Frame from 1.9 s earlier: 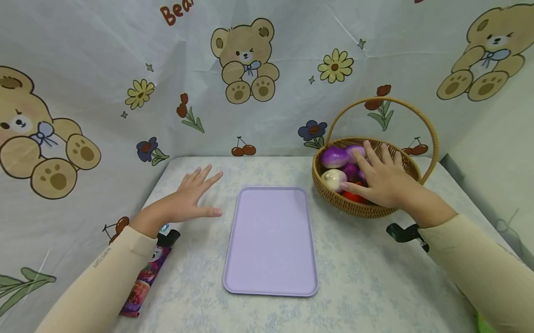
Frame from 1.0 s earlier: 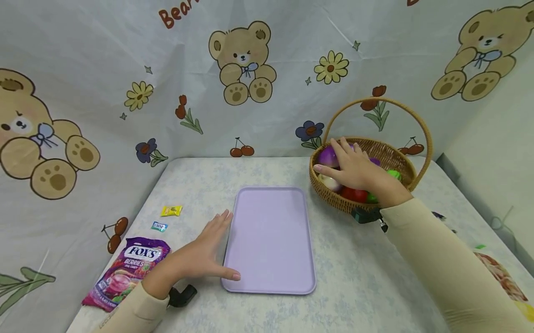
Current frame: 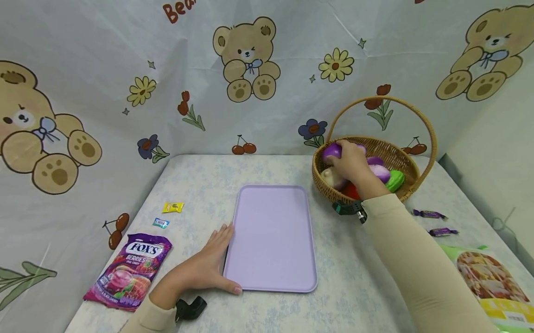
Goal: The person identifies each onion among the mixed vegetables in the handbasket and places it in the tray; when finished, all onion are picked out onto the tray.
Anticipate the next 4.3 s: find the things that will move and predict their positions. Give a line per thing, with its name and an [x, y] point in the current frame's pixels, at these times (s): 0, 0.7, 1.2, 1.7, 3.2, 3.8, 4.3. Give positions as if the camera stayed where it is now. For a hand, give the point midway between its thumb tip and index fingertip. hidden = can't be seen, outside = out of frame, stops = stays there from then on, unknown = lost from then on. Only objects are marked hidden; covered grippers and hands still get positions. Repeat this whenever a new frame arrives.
large dark purple onion: [332, 154] [311, 166] [295, 234] [297, 265] [303, 271] stops
pale purple onion: [380, 174] [380, 174] [380, 174] [380, 174] [380, 174] [371, 176] [367, 172]
right hand: [336, 149] [316, 165] [298, 235] [302, 264] [365, 148] [364, 162] [363, 171]

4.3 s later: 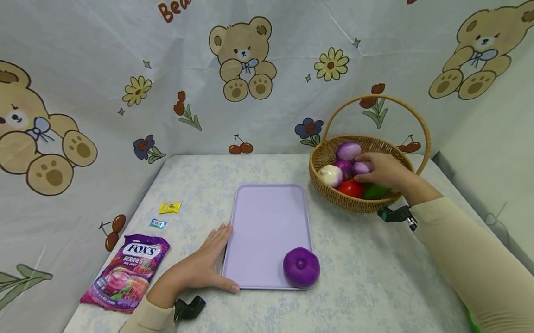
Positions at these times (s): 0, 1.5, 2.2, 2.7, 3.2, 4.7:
pale purple onion: [363, 169] [287, 223] [289, 235] stops
right hand: [359, 169] [284, 226] [285, 238] [282, 229] [287, 182] [329, 166]

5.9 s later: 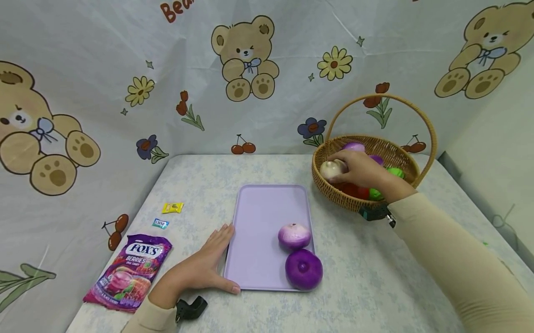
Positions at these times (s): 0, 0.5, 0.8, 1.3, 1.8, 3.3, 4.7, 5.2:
white onion with purple base: [332, 171] [322, 159] [305, 166] [287, 192] [286, 207] stops
right hand: [333, 171] [325, 158] [309, 165] [289, 193] [288, 208] [303, 162] [342, 156] [341, 163]

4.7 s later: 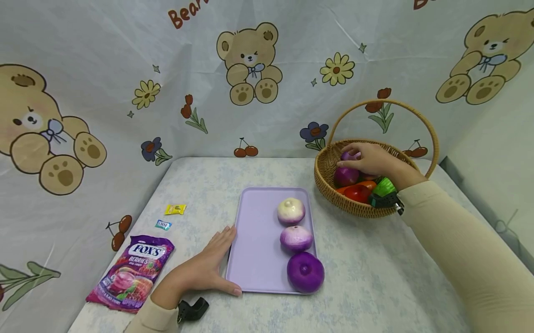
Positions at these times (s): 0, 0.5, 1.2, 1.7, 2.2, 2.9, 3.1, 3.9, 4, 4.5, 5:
magenta onion: [346, 175] [346, 175] [343, 176] [342, 175] [341, 173] [329, 162] [319, 164] [267, 223] [263, 230] [255, 254] [272, 264]
right hand: [344, 159] [343, 166] [343, 177] [343, 177] [343, 171] [334, 159] [324, 161] [272, 223] [267, 230] [257, 255] [260, 251]

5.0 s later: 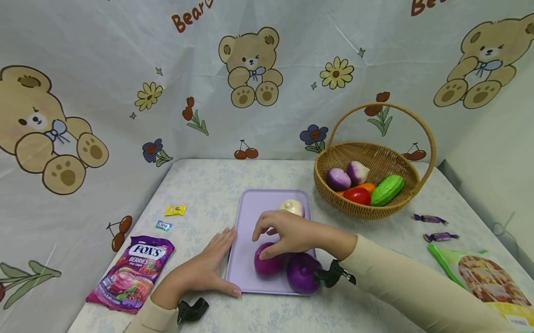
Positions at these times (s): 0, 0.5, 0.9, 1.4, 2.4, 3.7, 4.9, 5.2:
lilac and purple onion: [338, 179] [338, 179] [338, 179] [338, 179] [338, 179] [339, 171] [324, 159] [303, 165]
right hand: [261, 251] [265, 217] [296, 171] [333, 150] [336, 163] [337, 170] [325, 157] [304, 165]

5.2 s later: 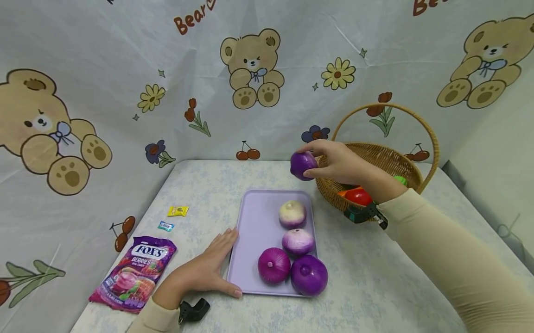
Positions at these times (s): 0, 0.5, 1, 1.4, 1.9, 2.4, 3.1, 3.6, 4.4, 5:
lilac and purple onion: [303, 166] [271, 204] [266, 227] [267, 231] [253, 238] stops
right hand: [305, 166] [271, 204] [265, 230] [266, 232] [269, 221] [281, 198] [329, 154] [354, 147] [352, 158] [351, 172]

